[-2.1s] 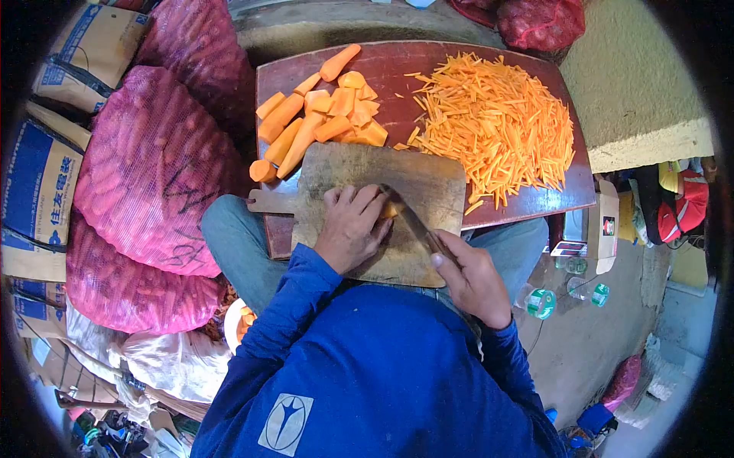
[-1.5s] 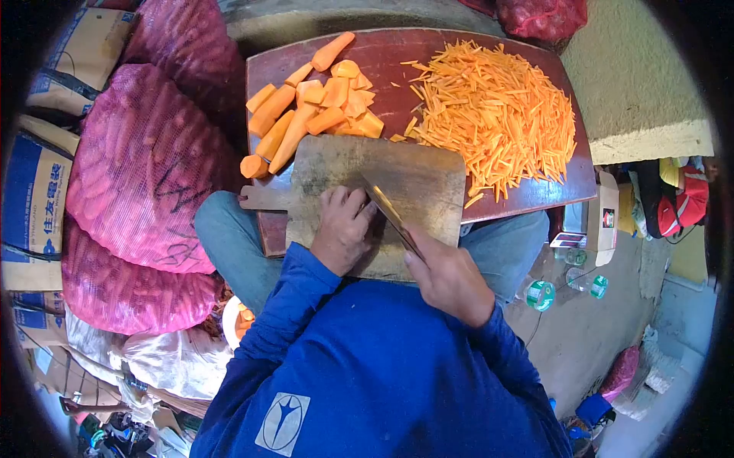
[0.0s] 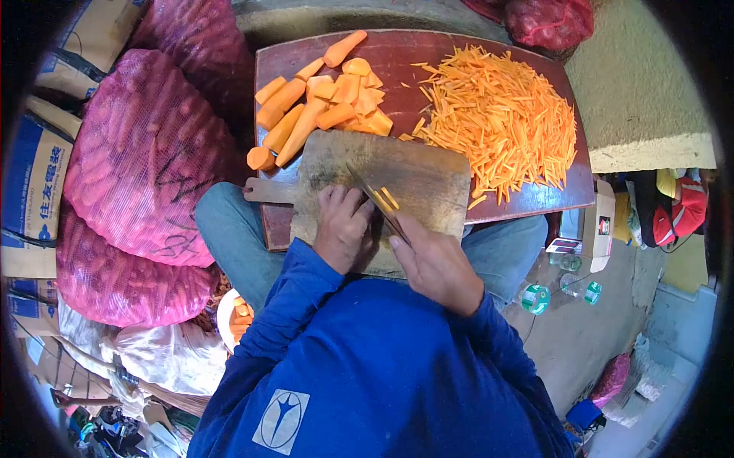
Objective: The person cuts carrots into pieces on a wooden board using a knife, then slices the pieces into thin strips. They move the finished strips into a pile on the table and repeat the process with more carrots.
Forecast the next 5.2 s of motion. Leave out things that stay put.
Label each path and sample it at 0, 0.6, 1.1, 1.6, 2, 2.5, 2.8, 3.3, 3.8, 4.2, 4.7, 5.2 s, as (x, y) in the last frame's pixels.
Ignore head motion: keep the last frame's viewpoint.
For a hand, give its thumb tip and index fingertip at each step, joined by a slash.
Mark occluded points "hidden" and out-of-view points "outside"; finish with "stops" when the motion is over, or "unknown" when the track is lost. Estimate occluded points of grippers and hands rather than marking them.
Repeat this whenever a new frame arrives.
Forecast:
kitchen knife with wooden handle: (381, 206) (384, 212) (374, 204) (374, 206) (390, 217) (452, 142) (399, 115) (423, 138) (422, 227) (417, 219) (392, 197) (395, 200)
flat carrot slice: (378, 123) (378, 123) (378, 123) (378, 123) (378, 123) (378, 123) (378, 123) (379, 120) (384, 192) (376, 194) (375, 191) (375, 187)
left hand: (370, 223)/(376, 203) (367, 226)/(370, 205) (365, 223)/(370, 202) (365, 227)/(367, 205) (357, 202)/(356, 197) (367, 207)/(365, 201) (368, 205)/(364, 198) (369, 205)/(364, 198) (383, 211)/(381, 191) (384, 213)/(383, 194) (376, 218)/(381, 193) (377, 214)/(381, 191)
right hand: (396, 244)/(401, 221) (402, 252)/(399, 227) (392, 238)/(392, 212) (392, 242)/(393, 221) (417, 249)/(415, 227) (470, 174)/(470, 157) (414, 133)/(414, 124) (442, 158)/(442, 146) (447, 270)/(443, 248) (429, 258)/(431, 227) (406, 239)/(408, 209) (404, 240)/(411, 208)

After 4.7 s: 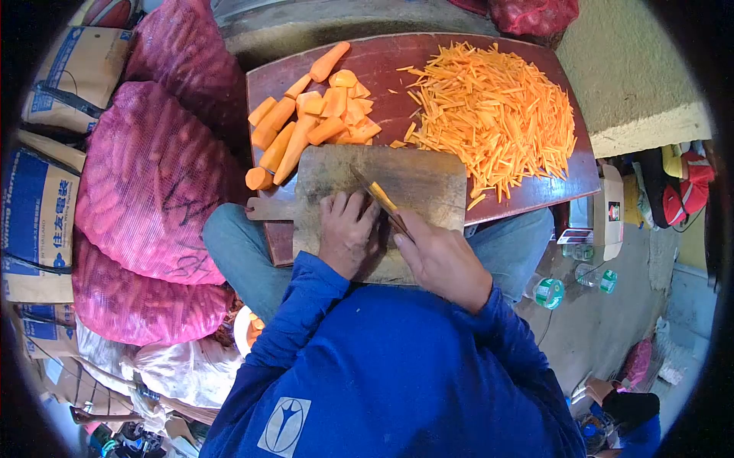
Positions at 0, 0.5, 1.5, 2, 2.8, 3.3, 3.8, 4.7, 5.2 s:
kitchen knife with wooden handle: (385, 206) (387, 209) (379, 214) (372, 206) (378, 217) (374, 212) (368, 206) (376, 191) (392, 202)
flat carrot slice: (375, 199) (373, 195) (376, 200) (375, 198) (378, 200) (377, 198) (375, 196) (376, 202) (388, 179)
left hand: (374, 227)/(376, 202) (374, 223)/(376, 200) (366, 221)/(367, 203) (362, 223)/(365, 204) (360, 225)/(364, 205) (361, 224)/(362, 204) (361, 228)/(364, 205) (362, 221)/(362, 209) (347, 206)/(345, 204)
right hand: (402, 246)/(402, 217) (399, 248)/(403, 216) (396, 250)/(396, 223) (388, 245)/(391, 217) (392, 252)/(393, 224) (393, 251)/(393, 227) (386, 244)/(387, 219) (391, 234)/(390, 207) (418, 238)/(416, 216)

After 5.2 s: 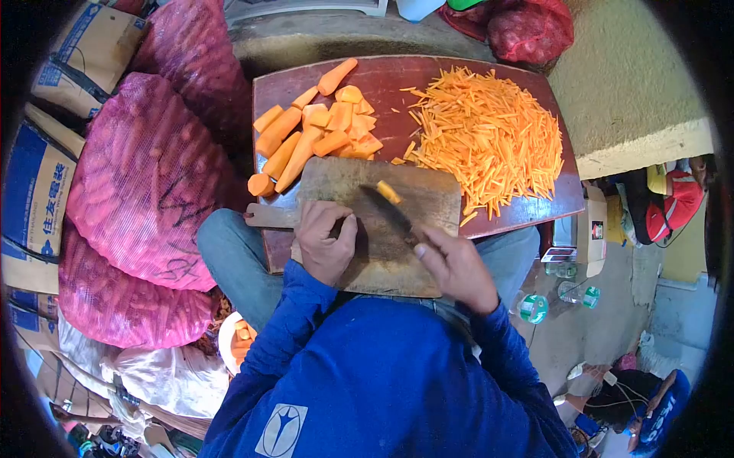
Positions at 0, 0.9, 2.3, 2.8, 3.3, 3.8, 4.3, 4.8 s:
kitchen knife with wooden handle: (393, 215) (410, 211) (415, 213) (405, 215) (422, 228) (419, 237) (402, 216) (406, 224)
broad carrot slice: hidden hidden (377, 199) (395, 233) (398, 218) stops
left hand: (350, 217)/(348, 214) (359, 196)/(351, 189) (378, 224)/(382, 207) (402, 255)/(395, 229) (407, 240)/(395, 224) (400, 249)/(404, 230) stops
right hand: (418, 249)/(415, 229) (420, 255)/(428, 219) (425, 259)/(430, 225) (417, 251)/(415, 222) (439, 265)/(436, 237) (434, 285)/(437, 249) (417, 256)/(421, 230) (421, 265)/(423, 235)

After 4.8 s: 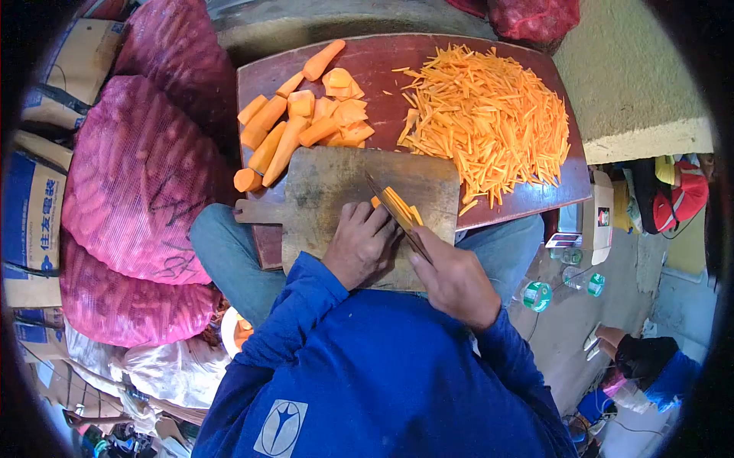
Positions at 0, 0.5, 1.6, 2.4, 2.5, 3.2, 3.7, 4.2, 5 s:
kitchen knife with wooden handle: (398, 219) (403, 229) (398, 227) (399, 227) (401, 235) (393, 228) (391, 230) (380, 219) (382, 218)
left hand: (389, 244)/(395, 223) (386, 250)/(395, 225) (384, 245)/(390, 222) (382, 244)/(387, 220) (380, 244)/(386, 220) (380, 244)/(384, 221) (374, 248)/(381, 226) (375, 247)/(381, 224) (371, 246)/(374, 225)
right hand: (415, 262)/(417, 230) (411, 268)/(417, 239) (410, 271)/(415, 242) (411, 268)/(412, 240) (409, 273)/(412, 247) (404, 268)/(406, 244) (401, 267)/(402, 245) (400, 260)/(398, 236) (398, 258)/(400, 239)

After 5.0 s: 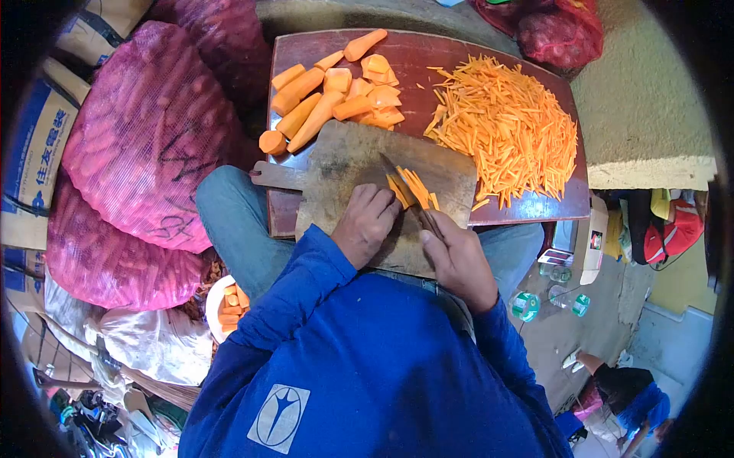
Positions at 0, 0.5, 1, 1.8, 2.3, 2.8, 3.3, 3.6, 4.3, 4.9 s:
kitchen knife with wooden handle: (409, 196) (394, 194) (413, 186) (445, 218) (450, 177) (537, 120) (414, 180) (399, 203) (405, 207) (443, 204)
broad carrot slice: (411, 190) (408, 189) (397, 185) (419, 190) (442, 162) (507, 127) stops
narrow carrot sliver: hidden hidden hidden hidden hidden hidden hidden hidden (441, 114) (398, 149)
left hand: (390, 225)/(396, 204) (391, 225)/(395, 207) (385, 206)/(385, 195) (395, 195)/(398, 182) (356, 198)/(356, 182) (360, 200)/(360, 182) (362, 185)/(361, 177) (382, 133)/(384, 124) (438, 119)/(437, 113) (397, 143)/(394, 134)
right hand: (421, 237)/(423, 219) (406, 233)/(412, 214) (423, 216)/(426, 214) (464, 258)/(464, 233) (458, 216)/(459, 191) (536, 148)/(539, 135) (425, 230)/(425, 199) (404, 253)/(408, 214) (405, 253)/(411, 217) (450, 244)/(453, 211)

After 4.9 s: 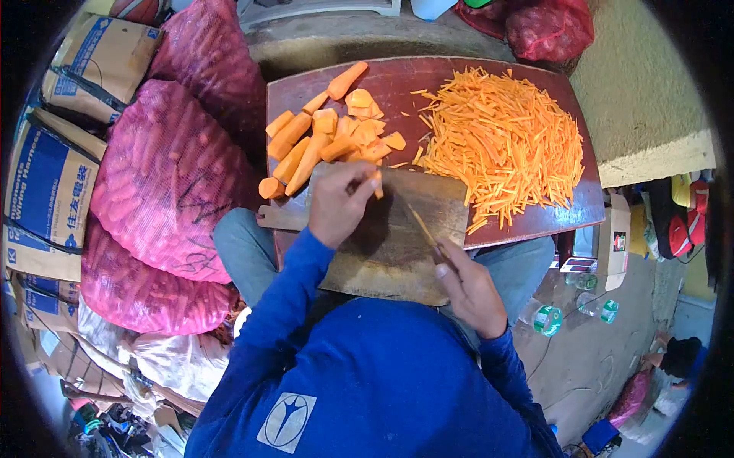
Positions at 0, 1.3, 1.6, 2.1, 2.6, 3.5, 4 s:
kitchen knife with wooden handle: (427, 235) (376, 230) (377, 232) (390, 235) (462, 183) (464, 208) (431, 217)
narrow carrot sliver: (377, 185) (376, 224) (376, 225) (372, 227) (448, 164) hidden hidden
left hand: (375, 180)/(374, 171) (371, 247)/(375, 230) (370, 247)/(373, 228) (365, 236)/(363, 224) (367, 223)/(364, 220) (474, 173)/(474, 145) (370, 144)/(368, 123)
right hand: (436, 274)/(439, 240) (391, 273)/(391, 239) (393, 273)/(392, 242) (403, 276)/(402, 246) (471, 220)/(476, 191) (466, 239)/(473, 224) (435, 264)/(442, 234)

